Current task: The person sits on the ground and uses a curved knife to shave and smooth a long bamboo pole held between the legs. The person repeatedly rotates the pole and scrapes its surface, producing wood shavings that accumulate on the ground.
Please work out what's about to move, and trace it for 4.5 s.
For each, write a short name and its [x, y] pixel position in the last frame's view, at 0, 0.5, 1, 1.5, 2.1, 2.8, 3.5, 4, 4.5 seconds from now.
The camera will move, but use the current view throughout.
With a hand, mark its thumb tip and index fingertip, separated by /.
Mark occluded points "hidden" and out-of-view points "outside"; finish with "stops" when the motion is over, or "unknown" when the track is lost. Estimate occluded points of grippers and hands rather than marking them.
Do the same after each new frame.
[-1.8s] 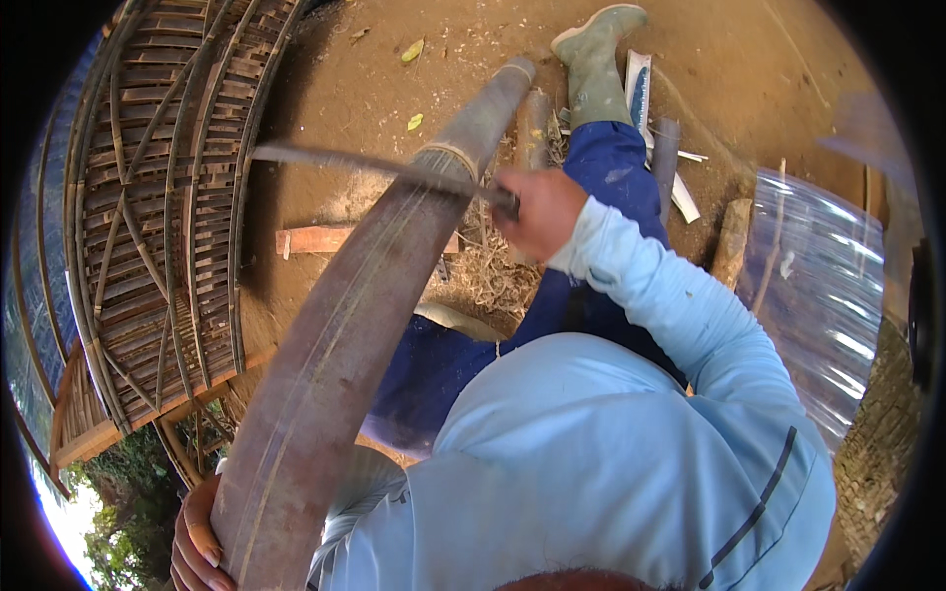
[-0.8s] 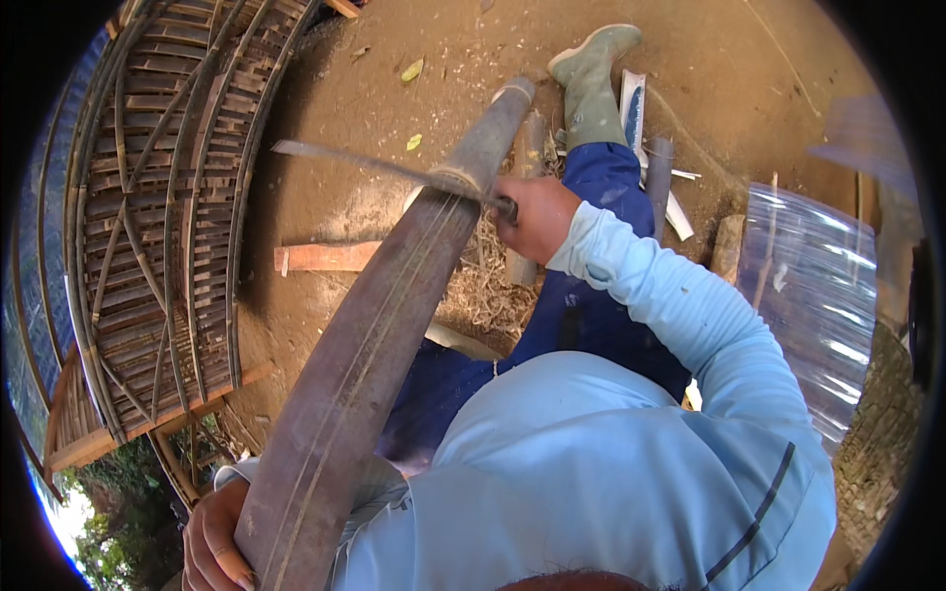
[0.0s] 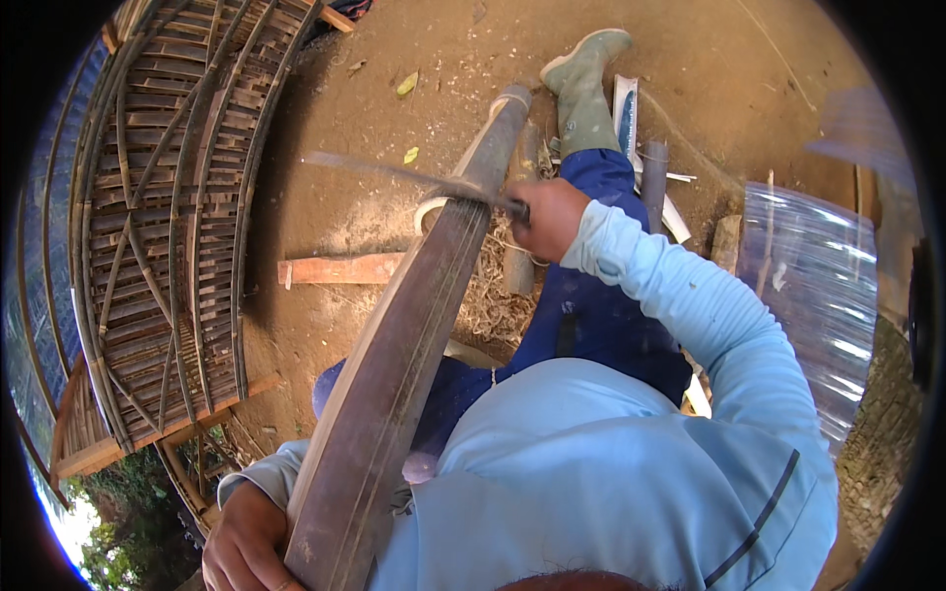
long bamboo pole: [411, 313] [418, 307] [427, 307] [435, 306] [418, 313] [401, 308] [378, 315] [362, 310] [363, 305]
long curved knife: [420, 179] [432, 174] [427, 175] [438, 162] [415, 167] [413, 160] [396, 171] [401, 156] [380, 178]
right hand: [520, 220]/[515, 209] [531, 210]/[530, 202] [528, 217]/[525, 206] [528, 214]/[525, 202] [512, 226]/[505, 210] [498, 222]/[494, 206] [489, 220]/[483, 203] [486, 212]/[477, 193] [482, 218]/[476, 199]

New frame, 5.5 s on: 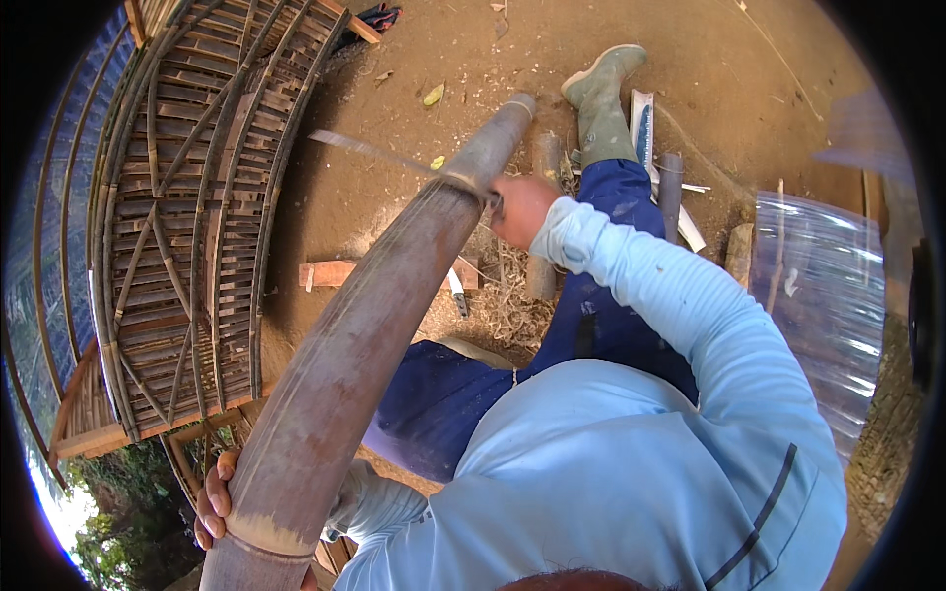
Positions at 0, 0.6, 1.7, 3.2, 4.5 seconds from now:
long bamboo pole: [377, 295] [372, 299] [363, 308] [348, 317] [407, 300]
long curved knife: [408, 163] [418, 154] [408, 162] [406, 160] [422, 184]
left hand: [311, 584]/[217, 533] outside/[207, 530] [295, 583]/[210, 525] [270, 558]/[217, 500] [289, 566]/[256, 555]
right hand: [499, 210]/[497, 196] [495, 213]/[492, 195] [483, 215]/[479, 200] [484, 207]/[484, 197] [517, 208]/[513, 196]

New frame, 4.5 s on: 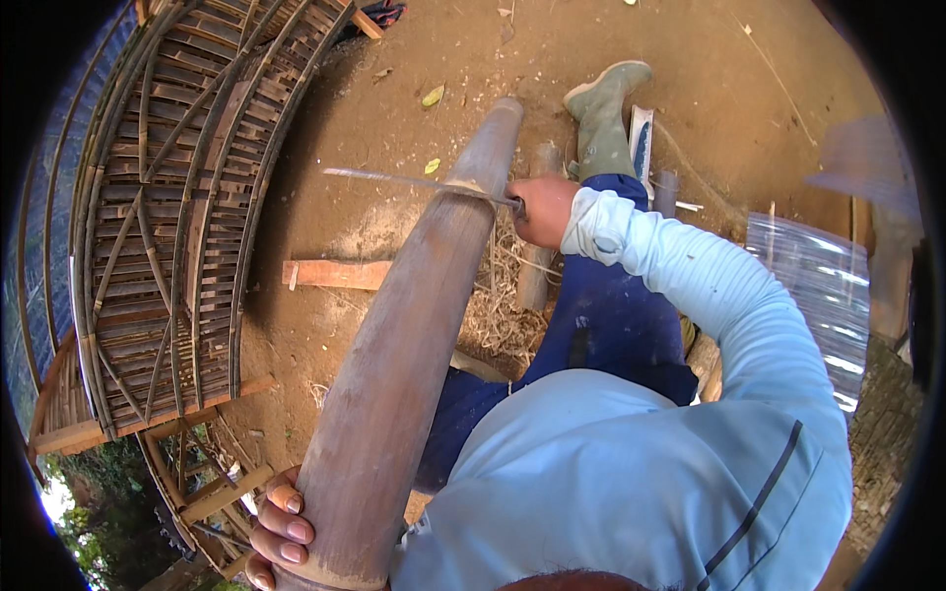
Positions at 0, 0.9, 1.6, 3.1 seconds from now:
long curved knife: [426, 185] [414, 188] [406, 187] [415, 183]
left hand: [293, 587]/[259, 580] outside/[262, 571] outside/[256, 567] [370, 588]/[269, 543]
right hand: [522, 216]/[518, 204] [510, 219]/[505, 207] [499, 222]/[495, 210] [499, 223]/[498, 211]

